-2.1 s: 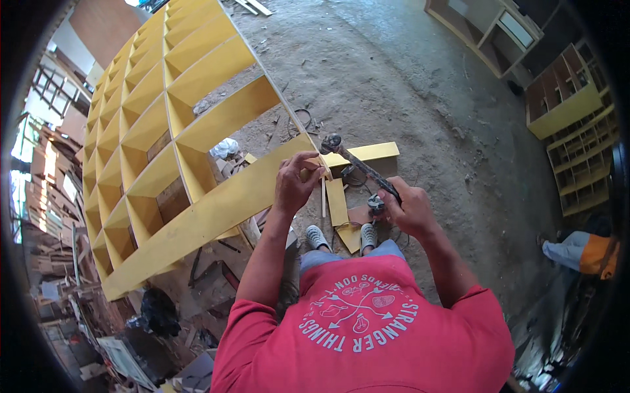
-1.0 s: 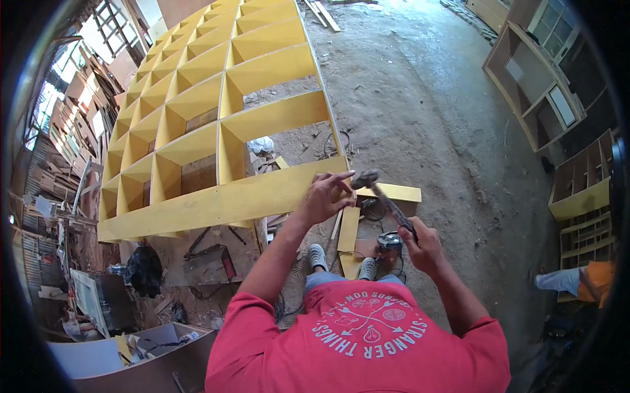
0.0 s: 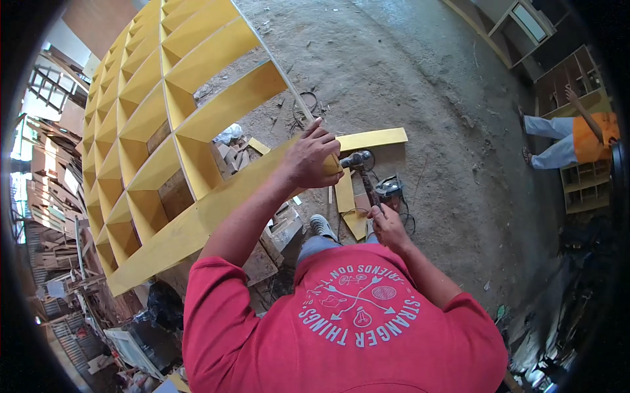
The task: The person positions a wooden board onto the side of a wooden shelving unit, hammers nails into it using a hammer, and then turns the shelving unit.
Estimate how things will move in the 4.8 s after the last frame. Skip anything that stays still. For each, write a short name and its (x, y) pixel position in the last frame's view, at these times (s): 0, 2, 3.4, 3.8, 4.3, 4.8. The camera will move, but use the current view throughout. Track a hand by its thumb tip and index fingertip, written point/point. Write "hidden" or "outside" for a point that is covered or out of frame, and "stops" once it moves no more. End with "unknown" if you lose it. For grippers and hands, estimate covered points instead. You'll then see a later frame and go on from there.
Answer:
ball-peen hammer: (365, 179) (370, 181) (378, 170) (379, 152) (374, 157) (387, 149)
right hand: (375, 206)/(371, 216) (395, 166)/(400, 161) (398, 159)/(407, 158) (401, 178)/(406, 168) (405, 176)/(409, 170) (406, 176)/(409, 164)

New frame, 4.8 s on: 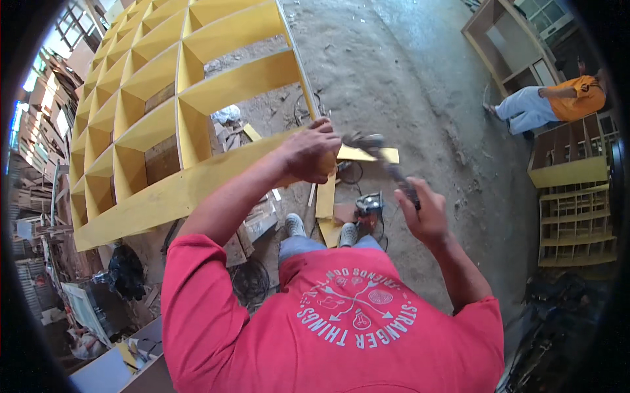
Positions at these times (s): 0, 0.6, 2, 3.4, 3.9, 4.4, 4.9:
ball-peen hammer: (388, 164) (377, 179) (369, 176) (381, 167) (391, 158) (341, 138) (354, 134)
left hand: (323, 178)/(331, 156) (326, 176)/(345, 148) (331, 168)/(351, 133) (332, 118)/(319, 116) (340, 115)/(320, 107) (202, 260)/(200, 257) (203, 260)/(204, 256)
right hand: (400, 194)/(405, 183) (402, 209)/(407, 194) (385, 203)/(391, 197) (383, 199)/(384, 198) (384, 189)/(387, 190) (326, 176)/(330, 175) (341, 169)/(345, 169)

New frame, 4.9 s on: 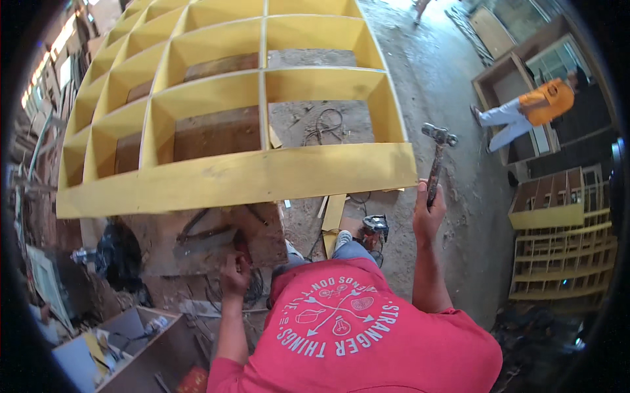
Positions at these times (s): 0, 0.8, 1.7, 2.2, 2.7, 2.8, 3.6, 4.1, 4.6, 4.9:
ball-peen hammer: (436, 160) (436, 166) (427, 159) (427, 155) (430, 159) (427, 158) (425, 162) (419, 163) (424, 157) (423, 159)
left hand: (241, 257)/(241, 253) (400, 141)/(399, 139) (402, 147)/(399, 147) (404, 149)/(398, 149) (400, 149)/(386, 146) (399, 150)/(385, 146) (408, 150)/(393, 143) (404, 156)/(389, 149) stops
right hand: (423, 185)/(420, 186) (441, 185)/(436, 187) (440, 181)/(441, 178) (439, 180)/(439, 178) (437, 182)/(436, 177) (435, 182)/(433, 178) (433, 186)/(432, 183) (429, 185)/(427, 183) (433, 180)/(431, 176) (431, 181)/(432, 178)

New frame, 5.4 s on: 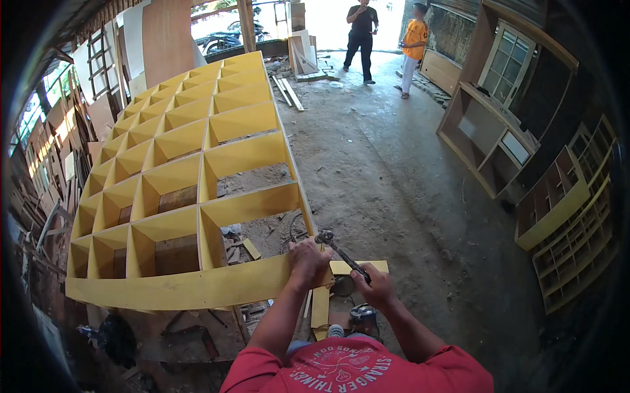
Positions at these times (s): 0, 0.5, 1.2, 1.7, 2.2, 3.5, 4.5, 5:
ball-peen hammer: (343, 253) (343, 255) (347, 256) (347, 250) (369, 228) (402, 224) (341, 252) (361, 234)
right hand: (354, 273)/(358, 270) (354, 275)/(359, 274) (357, 275)/(362, 273) (358, 272)/(362, 270) (374, 257)/(377, 253) (386, 258)/(385, 253) (360, 271)/(368, 268) (369, 261)/(371, 258)

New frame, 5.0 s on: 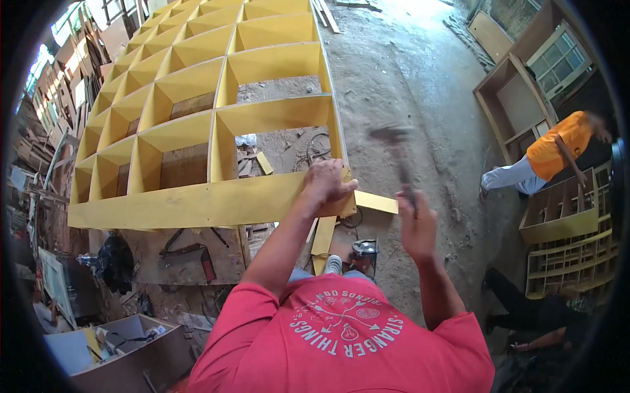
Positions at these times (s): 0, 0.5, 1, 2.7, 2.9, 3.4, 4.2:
ball-peen hammer: (402, 165) (464, 201) (371, 187) (391, 195) (390, 193) (366, 213) (375, 220)
left hand: (356, 184)/(339, 168) (358, 183)/(340, 168) (357, 185)/(342, 171) (327, 170)/(304, 176) (326, 173)/(302, 177) (323, 169)/(300, 174) (341, 210)/(326, 167)
right hand: (404, 198)/(406, 195) (412, 207)/(413, 203) (396, 202)/(401, 198) (390, 220)/(390, 226) (392, 219)/(391, 224) (368, 235)/(360, 246) (377, 240)/(367, 249)

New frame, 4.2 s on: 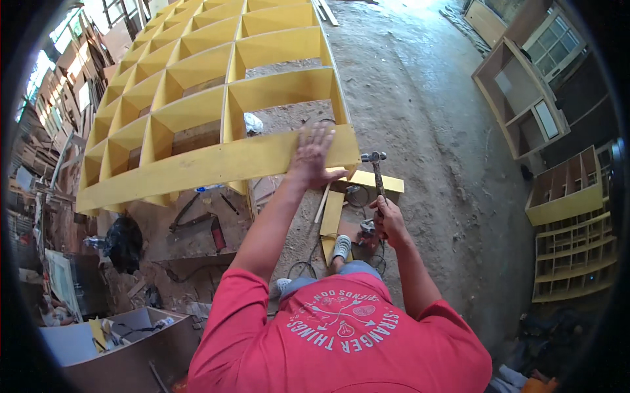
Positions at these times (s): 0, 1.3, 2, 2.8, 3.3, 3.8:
ball-peen hammer: (378, 177) (373, 170) (256, 178) (249, 138) (231, 163) (144, 188)
left hand: (345, 168)/(329, 128) (304, 184)/(289, 146) (195, 167)/(174, 154) (198, 165)/(177, 152) (174, 182)/(157, 170) (135, 171)/(127, 162)
right hand: (381, 196)/(373, 207) (376, 191)/(368, 202) (272, 198)/(279, 193) (247, 173)/(260, 173) (238, 185)/(251, 187) (150, 207)/(154, 199)

